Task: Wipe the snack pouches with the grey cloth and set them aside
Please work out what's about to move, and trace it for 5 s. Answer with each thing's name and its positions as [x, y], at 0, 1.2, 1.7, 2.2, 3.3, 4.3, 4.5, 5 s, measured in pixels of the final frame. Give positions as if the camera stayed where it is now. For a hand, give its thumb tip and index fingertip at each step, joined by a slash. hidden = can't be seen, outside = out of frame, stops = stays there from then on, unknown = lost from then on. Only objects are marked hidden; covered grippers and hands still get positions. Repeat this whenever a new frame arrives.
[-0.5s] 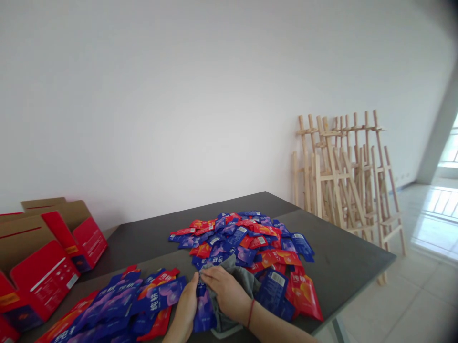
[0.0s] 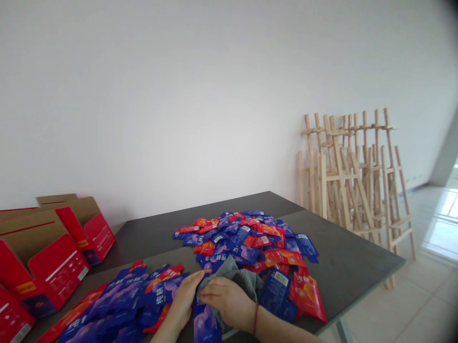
grey cloth: [233, 284] [233, 289] [224, 301] [225, 304] [230, 295] [226, 296] [223, 295] [224, 291]
blue snack pouch: [205, 314] [196, 292] [192, 287] [189, 282] [170, 285] [175, 288] stops
red snack pouch: [205, 249] [205, 249] [205, 249] [205, 249] [205, 249] [203, 263] [200, 281] [189, 283]
left hand: [207, 272]/[210, 273] [190, 264]/[192, 257] unknown
right hand: [206, 311]/[197, 305] [219, 322]/[201, 329] [210, 303]/[200, 294] [215, 315]/[209, 310] [213, 315]/[208, 309] [218, 299]/[215, 294] [227, 285]/[216, 277] [233, 276]/[223, 265]

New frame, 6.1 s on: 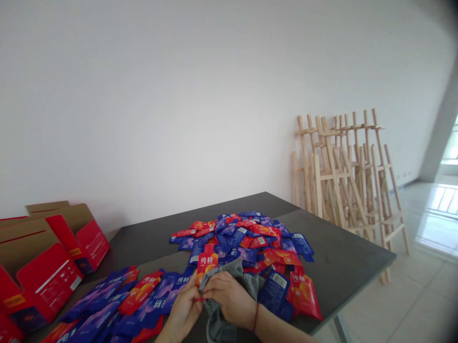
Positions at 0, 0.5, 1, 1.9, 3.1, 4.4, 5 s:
grey cloth: [229, 297] [229, 300] [229, 298] [222, 306] [221, 299] [224, 297] [231, 295]
red snack pouch: [206, 272] [205, 277] [198, 279] [197, 281] [196, 278] hidden [151, 297]
left hand: [203, 300]/[204, 261] [203, 299]/[207, 267] [198, 275]/[198, 266] [197, 270]/[196, 265] [195, 270]/[203, 261] unknown
right hand: [213, 299]/[199, 297] [210, 308]/[197, 305] [207, 313]/[198, 311] [212, 301]/[198, 291] [210, 321]/[190, 304] [202, 316]/[190, 304] [213, 308]/[207, 311]

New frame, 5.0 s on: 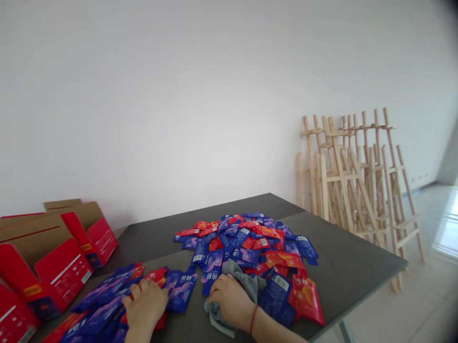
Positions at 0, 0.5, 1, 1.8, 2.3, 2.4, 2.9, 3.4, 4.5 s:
grey cloth: [233, 295] [233, 296] [228, 297] [221, 302] [224, 279] [227, 283] [225, 285] [226, 298] [234, 305]
blue snack pouch: [212, 272] [212, 267] [205, 275] [206, 272] [207, 270] [208, 266] [204, 266] [203, 267] [211, 274]
left hand: [158, 288]/[151, 285] [211, 276]/[204, 264] [196, 289]/[203, 280] unknown
right hand: [214, 307]/[208, 309] [216, 307]/[210, 308] [226, 297]/[215, 261] [224, 283]/[219, 270] [217, 269]/[210, 254] [207, 285]/[202, 263] [214, 275]/[206, 259] [208, 304]/[198, 294] [222, 303]/[212, 285]

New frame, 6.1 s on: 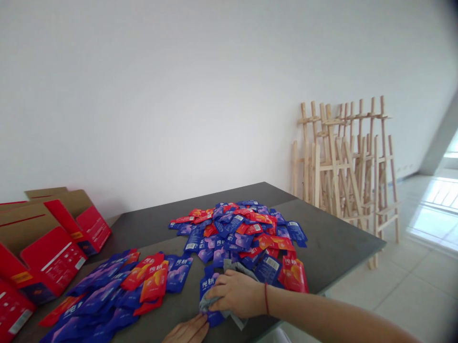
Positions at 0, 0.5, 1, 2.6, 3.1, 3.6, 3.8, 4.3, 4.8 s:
grey cloth: [233, 291] [238, 278] [240, 275] [228, 289] [236, 283] [227, 293] [229, 294] [222, 295] [231, 282]
blue snack pouch: hidden hidden [212, 306] [200, 295] stops
right hand: [221, 312]/[209, 314] [228, 296]/[218, 293] [228, 284]/[218, 279] [209, 318]/[197, 312] [219, 290]/[213, 281] [215, 325]/[200, 318] [216, 327]/[200, 320] [205, 322]/[189, 312] [214, 283]/[208, 275]

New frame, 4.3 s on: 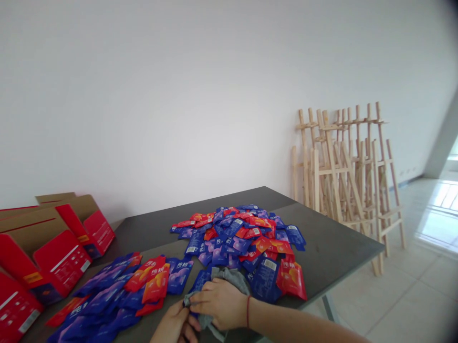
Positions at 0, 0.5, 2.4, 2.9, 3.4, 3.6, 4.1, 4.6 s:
grey cloth: [222, 297] [231, 285] [228, 291] [232, 288] [233, 284] [233, 277] [228, 281] [231, 287]
blue snack pouch: [198, 294] [198, 295] [171, 299] [167, 305] stops
blue snack pouch: [207, 253] [207, 253] [207, 253] [205, 256] [208, 281] [208, 285] [207, 288] [206, 289]
left hand: [200, 296]/[198, 307] [198, 296]/[195, 305] [187, 299]/[185, 298] [203, 268]/[210, 263] [201, 306]/[215, 296] [202, 312]/[214, 302] [201, 312]/[213, 309] [200, 311]/[205, 314]
right hand: [205, 323]/[190, 313] [214, 286]/[208, 278] [215, 294]/[206, 283] [219, 286]/[211, 282] [221, 279]/[212, 274] [221, 276]/[213, 269] [213, 283]/[207, 279] [219, 302]/[206, 298]

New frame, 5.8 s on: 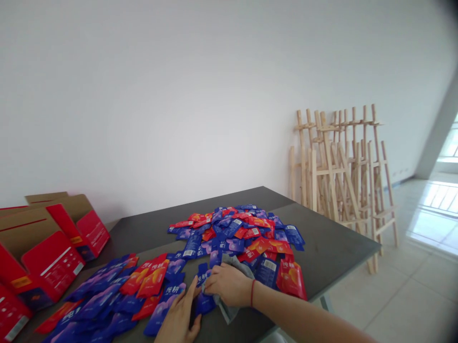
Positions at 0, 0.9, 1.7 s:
grey cloth: [232, 286] [225, 283] [234, 297]
blue snack pouch: [204, 291] [206, 298] [204, 303]
left hand: [192, 312]/[197, 280] [192, 318]/[202, 309] [185, 322]/[201, 288]
right hand: [217, 297]/[209, 299] [210, 294]/[203, 294] [219, 315]/[206, 315]

